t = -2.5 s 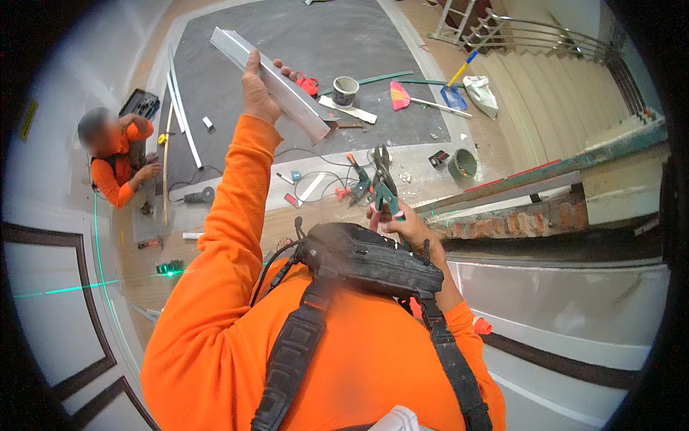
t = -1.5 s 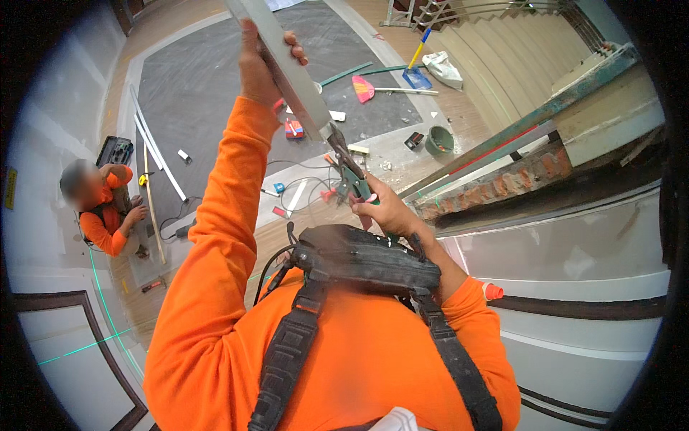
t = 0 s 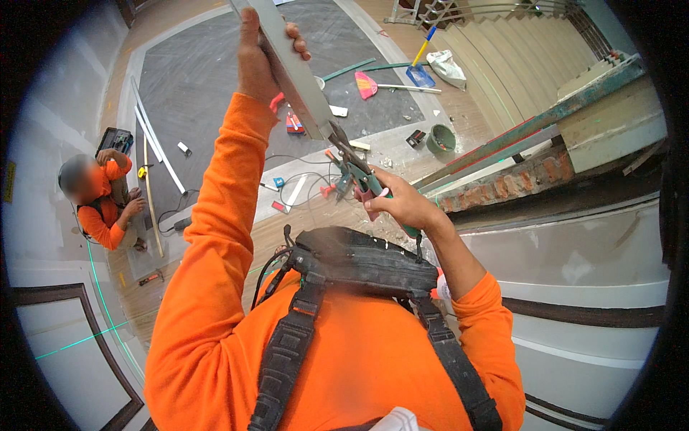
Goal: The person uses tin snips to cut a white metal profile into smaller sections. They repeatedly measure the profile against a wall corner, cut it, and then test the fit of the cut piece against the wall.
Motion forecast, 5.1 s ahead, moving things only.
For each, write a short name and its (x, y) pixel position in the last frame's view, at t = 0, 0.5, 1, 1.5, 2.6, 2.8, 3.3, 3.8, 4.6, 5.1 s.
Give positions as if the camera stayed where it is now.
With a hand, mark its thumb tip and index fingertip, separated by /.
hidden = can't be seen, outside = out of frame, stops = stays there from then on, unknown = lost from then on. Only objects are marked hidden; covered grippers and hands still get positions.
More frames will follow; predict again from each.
white metal profile: (283, 56) (305, 51) (319, 55) (319, 48) (293, 73) (296, 69) (319, 44) (360, 61) (322, 80) (323, 63)
green-handled tin snips: (361, 172) (360, 171) (375, 164) (357, 186) (358, 174) (359, 178) (359, 175) (360, 172) (415, 184) (406, 178)
left hand: (241, 14)/(283, 20) (285, 7)/(318, 26) (311, 16)/(344, 27) (325, 30)/(339, 41) (289, 39)/(282, 55) (301, 36)/(289, 48) (345, 43)/(321, 42) (380, 90)/(350, 62) (319, 75)/(340, 67) (319, 63)/(352, 55)
right hand: (369, 208)/(358, 186) (371, 202)/(362, 178) (388, 191)/(379, 182) (378, 216)/(363, 182) (361, 203)/(357, 171) (361, 207)/(355, 174) (364, 198)/(360, 173) (357, 191)/(358, 179) (422, 221)/(409, 188) (413, 209)/(407, 178)

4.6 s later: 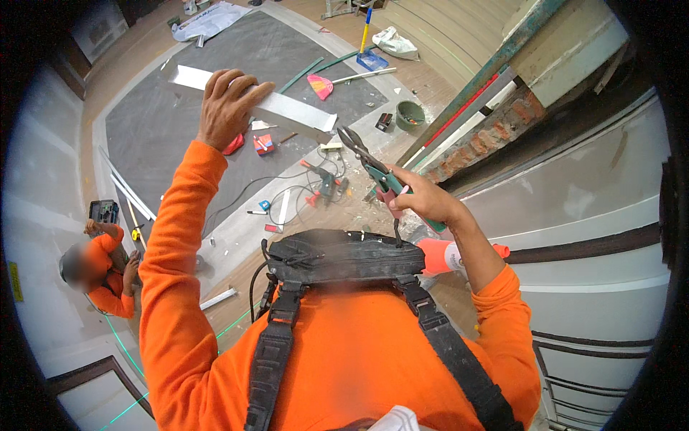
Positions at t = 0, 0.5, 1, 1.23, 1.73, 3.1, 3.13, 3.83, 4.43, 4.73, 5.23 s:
white metal profile: (258, 103) (253, 87) (213, 95) (204, 108) (208, 83) (208, 90) (205, 94) (212, 98) (208, 77) (211, 98) (212, 87)
green-handled tin snips: (379, 172) (370, 169) (347, 175) (346, 178) (338, 176) (351, 182) (351, 182) (334, 177) (332, 171) (319, 173) (330, 174)
left hand: (255, 99)/(270, 85) (250, 88)/(276, 71) (190, 106)/(219, 75) (157, 123)/(200, 72) (152, 82)/(211, 56) (181, 68)/(193, 66) (175, 72)/(189, 69) (153, 76)/(185, 63) (144, 58)/(194, 42) (140, 87)/(178, 65) (138, 67)/(184, 45)
right hand: (396, 206)/(375, 178) (384, 197)/(371, 169) (365, 207)/(356, 175) (359, 208)/(350, 176) (356, 206)/(338, 169) (363, 206)/(349, 183) (362, 207)/(348, 184) (352, 209)/(330, 175) (342, 198)/(327, 168) (331, 203)/(317, 166) (335, 205)/(324, 168)

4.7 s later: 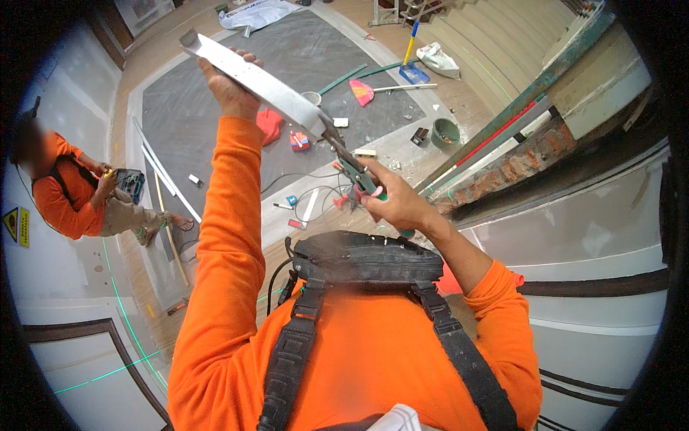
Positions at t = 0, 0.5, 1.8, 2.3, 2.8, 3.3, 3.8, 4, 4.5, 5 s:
white metal profile: (262, 85) (265, 74) (253, 70) (284, 112) (285, 119) (327, 148) (449, 231) (480, 223) (452, 219) (461, 211)
green-handled tin snips: (356, 172) (366, 175) (374, 175) (383, 118) (365, 132) (414, 237) hidden hidden hidden hidden
left hand: (193, 61)/(233, 48) (196, 42)/(243, 29) (241, 48)/(245, 43) (253, 90)/(261, 94) (253, 89)/(266, 95) (326, 134)/(327, 133) (462, 215)/(457, 221) (481, 207)/(479, 211) (454, 207)/(451, 209) (462, 203)/(459, 203)
right hand: (363, 203)/(355, 166) (367, 206)/(361, 169) (385, 200)/(378, 164) (380, 145)/(387, 101) (379, 155)/(382, 114) (407, 256)/(418, 241) (385, 350)/(392, 349) (387, 359)/(393, 358) (388, 364)/(393, 364) (381, 373)/(384, 374)

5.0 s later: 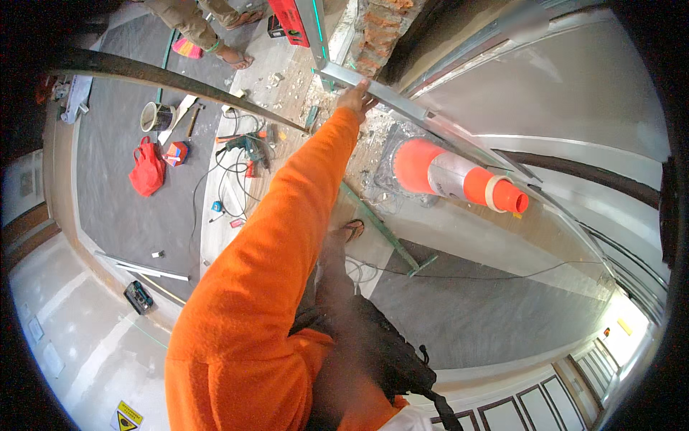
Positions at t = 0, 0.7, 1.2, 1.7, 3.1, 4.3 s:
white metal profile: (375, 93) (364, 78) (362, 80) (366, 79) (191, 202) (131, 343)
green-handled tin snips: hidden hidden hidden hidden (354, 333) (164, 374)
left hand: (365, 82)/(364, 82) (360, 65)/(359, 70) (358, 62)/(359, 71) (360, 61)/(361, 69) (214, 222)/(194, 210) (142, 345)/(131, 348)
right hand: (388, 340)/(397, 332) (384, 351)/(394, 344) (369, 361)/(381, 354) (368, 353)/(379, 345) (350, 330)/(357, 336) (196, 393)/(159, 367)

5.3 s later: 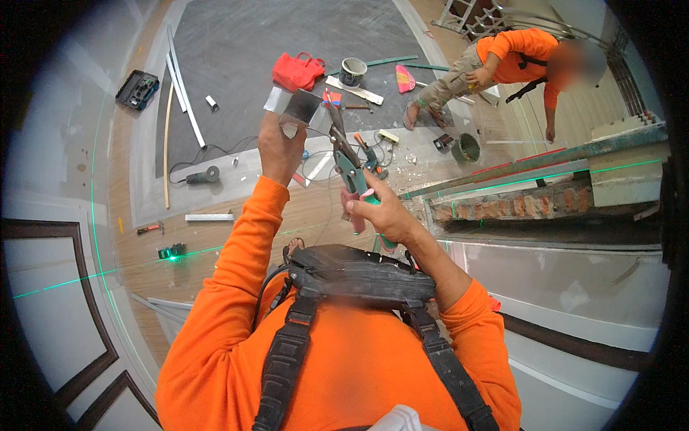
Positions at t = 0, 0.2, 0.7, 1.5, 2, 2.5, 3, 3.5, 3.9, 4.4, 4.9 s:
white metal profile: (296, 111) (293, 114) (305, 110) (294, 112) (306, 111) (315, 113) (312, 110) (315, 111) (316, 113) (321, 133) (338, 146)
green-handled tin snips: (350, 168) (349, 171) (345, 171) (353, 190) (350, 188) (348, 182) (351, 179) (352, 177) (352, 184) (394, 171) (378, 173)
left hand: (300, 128)/(287, 111) (296, 131)/(285, 114) (304, 130)/(291, 106) (304, 131)/(285, 111) (313, 139)/(297, 113) (313, 140)/(303, 116) (312, 136)/(302, 112) (314, 137)/(306, 115) (317, 141)/(308, 116) (319, 147)/(312, 123) (336, 165)/(336, 127)
right hand: (348, 207)/(343, 183) (346, 205)/(344, 185) (346, 209)/(337, 191) (369, 229)/(353, 205) (364, 230)/(344, 181) (362, 226)/(344, 179) (366, 223)/(348, 177) (364, 218)/(351, 179) (359, 217)/(353, 183) (392, 215)/(388, 173) (378, 214)/(375, 160)

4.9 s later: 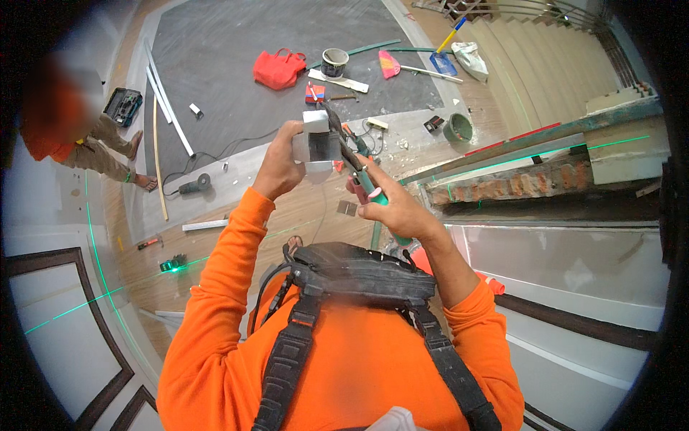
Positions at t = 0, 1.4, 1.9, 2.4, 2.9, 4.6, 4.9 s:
white metal profile: (317, 144) (339, 142) (306, 137) (312, 135) (308, 134) (336, 160) (341, 158)
green-handled tin snips: (358, 170) (380, 171) (376, 188) (371, 187) (365, 190) (399, 163) (399, 158)
left hand: (317, 164)/(312, 125) (327, 155)/(332, 128) (307, 155)/(319, 135) (315, 152)/(325, 136) (310, 156)/(316, 150) (348, 182)/(347, 164) (354, 182)/(355, 161)
right hand: (362, 213)/(354, 156) (369, 196)/(371, 175) (385, 234)/(374, 181) (377, 232)/(371, 185) (368, 225)/(365, 189) (396, 196)/(420, 150) (398, 190)/(424, 144)

